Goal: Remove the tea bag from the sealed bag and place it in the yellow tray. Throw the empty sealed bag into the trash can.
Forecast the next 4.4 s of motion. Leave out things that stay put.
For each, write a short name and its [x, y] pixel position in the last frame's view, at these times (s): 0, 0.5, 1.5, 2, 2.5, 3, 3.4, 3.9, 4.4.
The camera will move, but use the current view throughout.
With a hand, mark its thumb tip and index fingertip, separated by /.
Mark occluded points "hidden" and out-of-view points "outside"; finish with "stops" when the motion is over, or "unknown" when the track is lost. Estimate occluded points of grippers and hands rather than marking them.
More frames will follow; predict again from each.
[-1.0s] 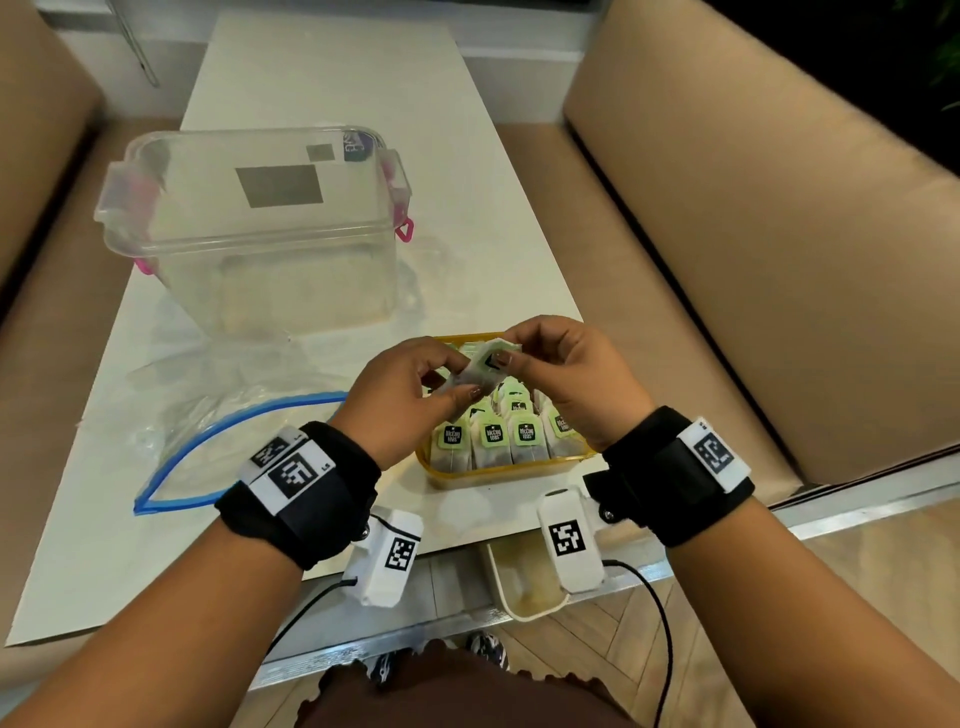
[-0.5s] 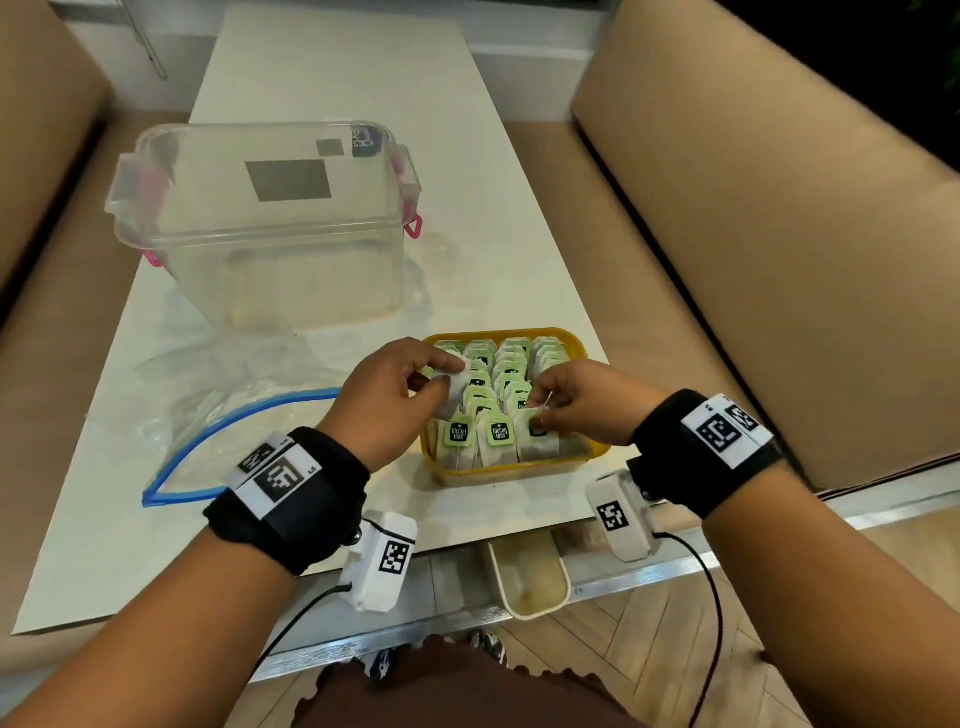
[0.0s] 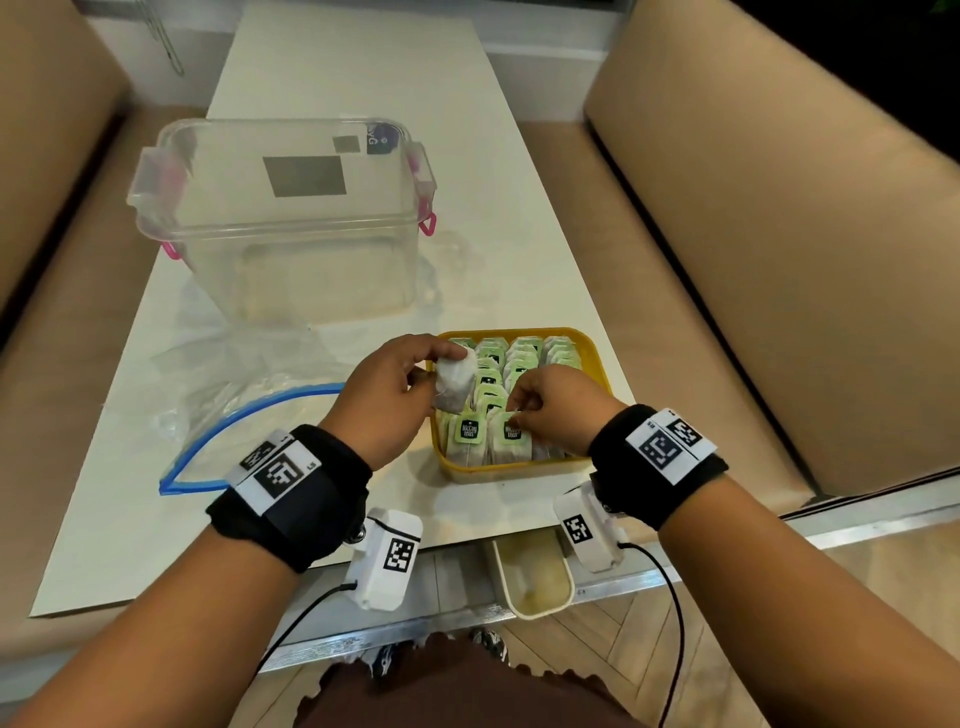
tea bag with green tag: [510, 438] [506, 438] [506, 438] [506, 438] [506, 438] [506, 438] [506, 438] [506, 438] [510, 407]
tea bag with green tag: [454, 380] [465, 380] [523, 354] [534, 356] [528, 349] [552, 429] [545, 433] [545, 432] [546, 400]
yellow tray of tea bags: [518, 402] [518, 402] [518, 402] [518, 402] [518, 402] [518, 402] [518, 402] [531, 399] [531, 375]
left hand: [421, 377]/[467, 357] [432, 374]/[475, 355] [505, 356]/[517, 353] [509, 371]/[513, 348] [503, 365]/[510, 348] [439, 380]/[431, 363] [429, 405]/[423, 394] [432, 403]/[430, 402] [439, 378]/[436, 376]
right hand: [513, 418]/[510, 411] [519, 380]/[505, 374] [538, 335]/[541, 321] [549, 344]/[550, 342] [543, 339]/[545, 336] [547, 419]/[551, 409] [544, 411]/[546, 410] [599, 374]/[606, 350] [603, 361]/[597, 342]

